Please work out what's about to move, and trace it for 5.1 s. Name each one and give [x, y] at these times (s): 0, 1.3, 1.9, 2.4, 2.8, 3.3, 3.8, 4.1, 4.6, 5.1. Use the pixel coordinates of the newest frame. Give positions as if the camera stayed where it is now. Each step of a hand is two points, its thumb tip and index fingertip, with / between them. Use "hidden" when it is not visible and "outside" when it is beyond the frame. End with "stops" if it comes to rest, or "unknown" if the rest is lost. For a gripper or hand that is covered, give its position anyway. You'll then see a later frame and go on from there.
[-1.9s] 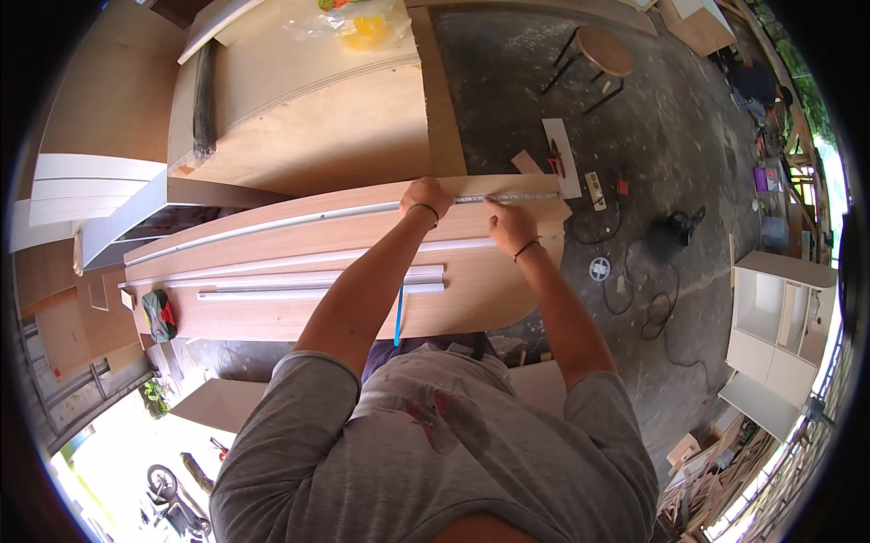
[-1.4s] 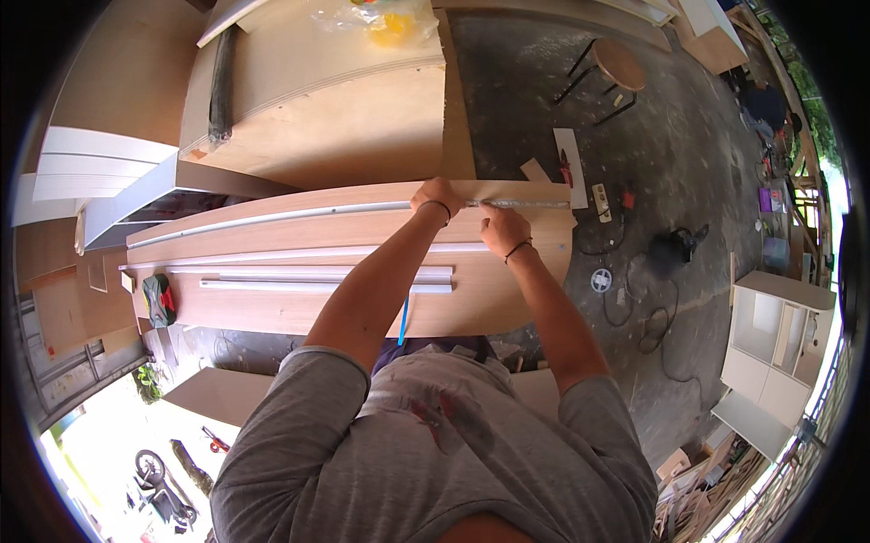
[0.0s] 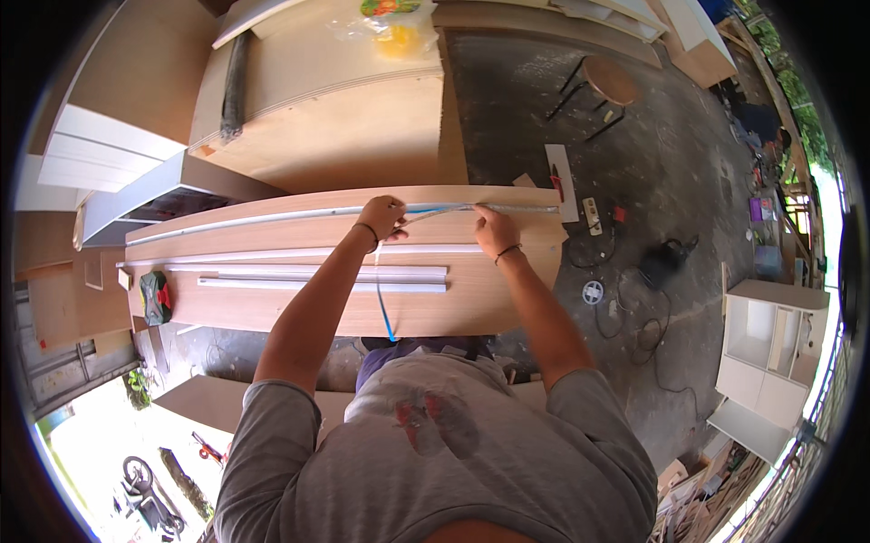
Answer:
white LED light strip: [442, 209] [437, 260] [465, 284] [462, 285] [459, 287] [460, 287] [459, 286] [454, 209] [422, 229] [401, 230]
blue adhesive backing film: [421, 214] [460, 229] [444, 208] [460, 208] [451, 207] [455, 207] [455, 207] [459, 208] [438, 202] [370, 222]
left hand: [403, 207]/[404, 212] [436, 242]/[437, 245] [400, 202]/[403, 186] [451, 214]/[444, 209] [414, 209]/[419, 204] [425, 205]/[426, 201] [429, 207]/[429, 206] [446, 206]/[439, 215] [419, 194]/[411, 208] [326, 225]/[315, 243]
right hand: [481, 219]/[475, 207] [464, 212]/[464, 208] [476, 216]/[475, 215] stops

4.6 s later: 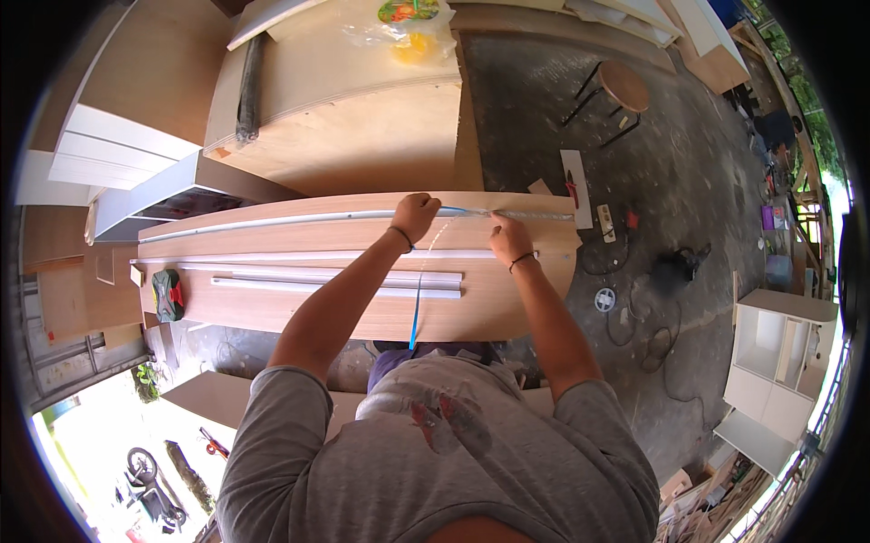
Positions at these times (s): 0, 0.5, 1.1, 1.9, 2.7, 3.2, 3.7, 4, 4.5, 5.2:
white LED light strip: [438, 235] [417, 236] [434, 251] [461, 268] [434, 271] [440, 279] [421, 273] [428, 263] [440, 266] [439, 258]
blue adhesive backing film: [454, 209] [386, 227] [411, 253] [429, 295] [425, 303] [433, 300] [398, 318] [398, 318] [400, 322] [410, 312]
left hand: [435, 200]/[428, 214] [343, 229]/[331, 247] [373, 274]/[368, 270] [471, 243]/[469, 247] [427, 258]/[433, 263] [440, 270]/[449, 274] [424, 255]/[431, 268] [424, 260]/[422, 271] [430, 275]/[430, 280] [441, 249]/[438, 261]
right hand: [496, 226]/[491, 213] [499, 224]/[494, 212] [476, 208]/[471, 203] [493, 217]/[493, 209] [472, 227]/[478, 215] [467, 234]/[464, 237] [455, 251]/[451, 241] [448, 256]/[449, 254] [448, 260]/[449, 262] [442, 268]/[442, 268]

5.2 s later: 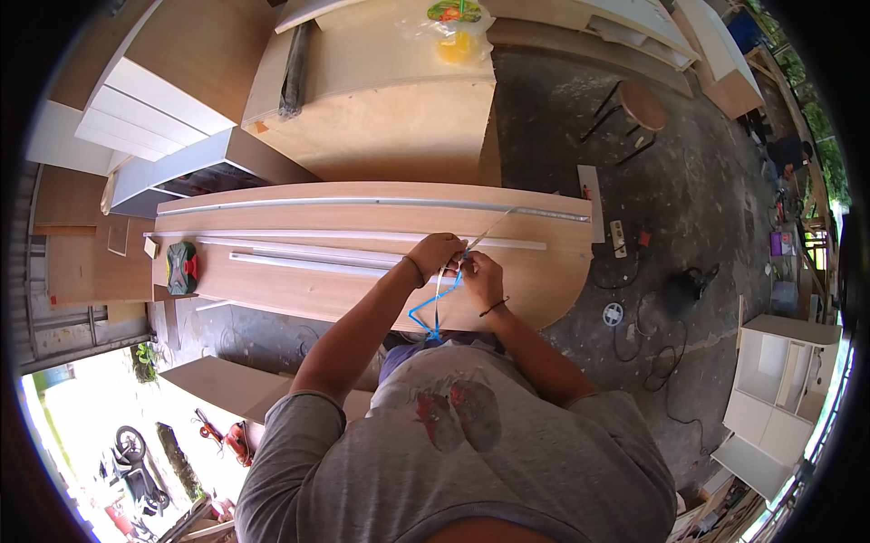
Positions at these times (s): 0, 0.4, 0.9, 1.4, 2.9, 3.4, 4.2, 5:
white LED light strip: [462, 250] [466, 250] [449, 263] [441, 279] [441, 273] [445, 267] [429, 283] [411, 270]
blue adhesive backing film: [430, 300] [436, 297] [430, 312] [429, 320] [418, 313] [413, 307] [427, 309] [454, 299]
left hand: [466, 240]/[462, 251] [463, 238]/[468, 246] [452, 249]/[450, 264] [443, 276]/[452, 280] [439, 271]/[444, 266] [444, 266]/[440, 267] [465, 250]/[460, 260] [444, 244]/[439, 244]
right hand: [464, 260]/[464, 260] [467, 262]/[467, 258] [454, 279]/[452, 277] [445, 298]/[446, 298] [450, 270]/[455, 259] [446, 272]/[457, 259] [452, 264]/[453, 263] [466, 260]/[467, 259]

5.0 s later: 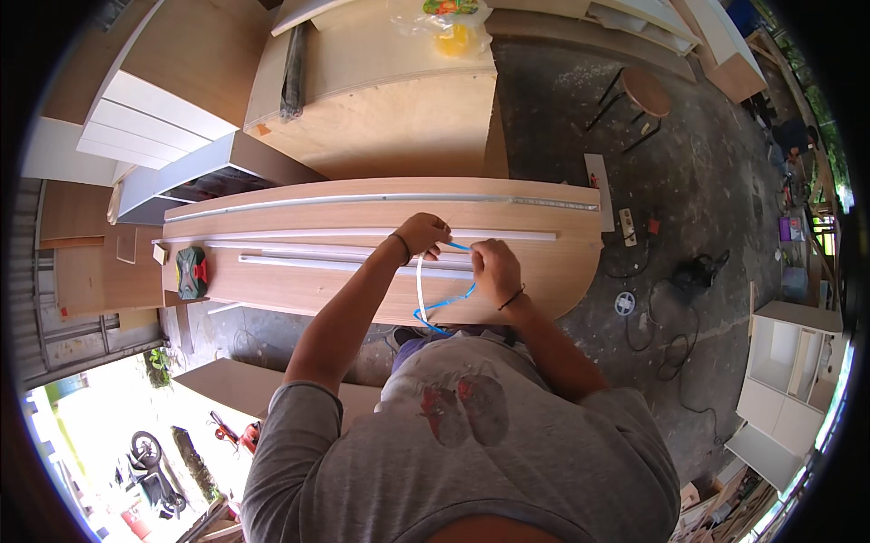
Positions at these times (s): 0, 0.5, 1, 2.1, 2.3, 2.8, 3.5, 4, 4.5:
white LED light strip: [420, 265] [400, 268] [426, 198] [432, 200] [433, 200] [370, 244] [280, 283] [234, 292] [230, 301]
blue adhesive backing film: [465, 293] [452, 289] [438, 273] [431, 270] [433, 269] [427, 254] [385, 261] [393, 263] [396, 261]
left hand: [453, 238]/[448, 238] [434, 217]/[428, 216] [421, 193]/[418, 193] [423, 200]/[414, 196] [425, 201]/[415, 197] [387, 226]/[377, 227] [260, 302]/[258, 300] [180, 329]/[178, 324] [104, 381]/[108, 385]
right hand: [475, 253]/[476, 253] [449, 264]/[451, 254] [505, 214]/[508, 206] [453, 220]/[454, 203] [489, 218]/[489, 206] [479, 215]/[482, 202] [411, 243]/[412, 221] [399, 265]/[404, 225] [405, 263]/[406, 224]

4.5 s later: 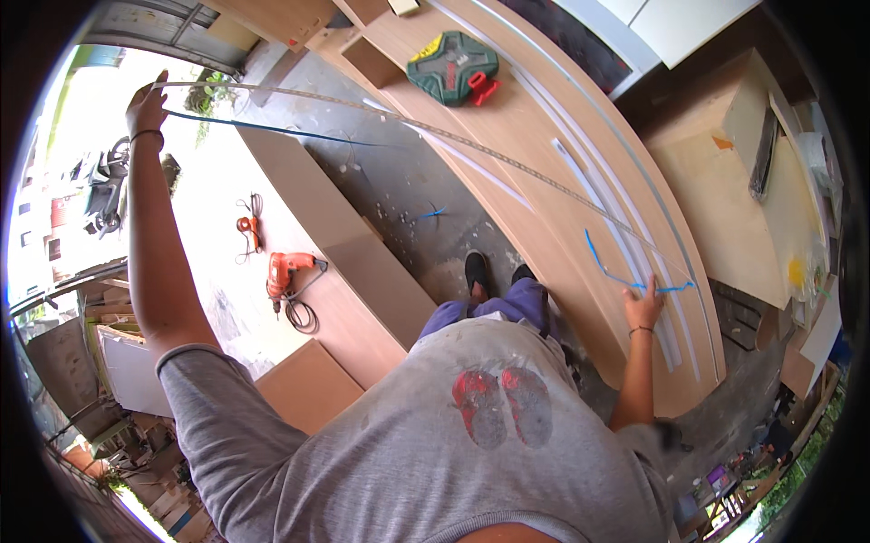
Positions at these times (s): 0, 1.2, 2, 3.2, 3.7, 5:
white LED light strip: [455, 138] [504, 91] [649, 212] [684, 251] [676, 231] [640, 190]
blue adhesive backing film: [620, 280] [639, 283] [633, 268] [629, 271] [636, 269] [626, 224]
left hand: [163, 73]/[162, 81] outside [636, 215]/[647, 205] [692, 249]/[687, 242] [676, 230]/[677, 224] [642, 183]/[640, 176]
right hand: [626, 290]/[654, 272] [602, 266]/[605, 270] [656, 284]/[654, 286] [670, 270]/[666, 275] [648, 223]/[646, 225] [670, 282]/[674, 279]

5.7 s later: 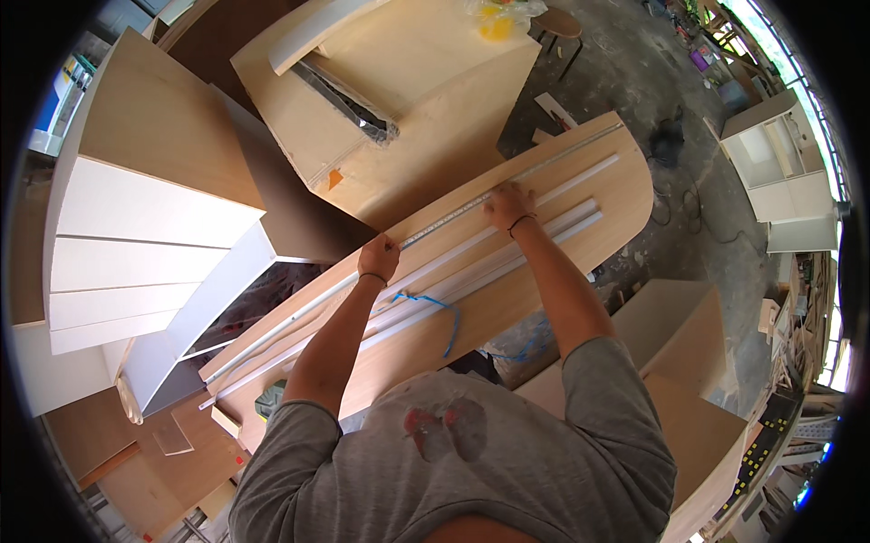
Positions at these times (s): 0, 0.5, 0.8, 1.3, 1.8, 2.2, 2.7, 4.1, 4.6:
white LED light strip: [406, 243] [407, 243] [408, 244] [375, 261] [300, 292] [265, 317] [257, 330] [298, 225] [281, 277]
blue adhesive backing film: [435, 300] [435, 300] [435, 300] [435, 300] [372, 298] [369, 278] [377, 296] [414, 269] [436, 305]
left hand: [398, 245]/[391, 246] [398, 245]/[393, 247] [400, 247]/[393, 249] [373, 266]/[364, 263] [286, 308]/[280, 306] [252, 334]/[249, 329] [242, 344]/[241, 339] [198, 290]/[201, 288] [215, 307]/[216, 308]
right hand: [487, 207]/[491, 192] [451, 229]/[454, 218] [444, 242]/[446, 228] [445, 238]/[445, 224] [387, 254]/[400, 249] [409, 225]/[406, 229] [398, 251]/[401, 251] [425, 218]/[428, 222] [336, 287]/[339, 288]

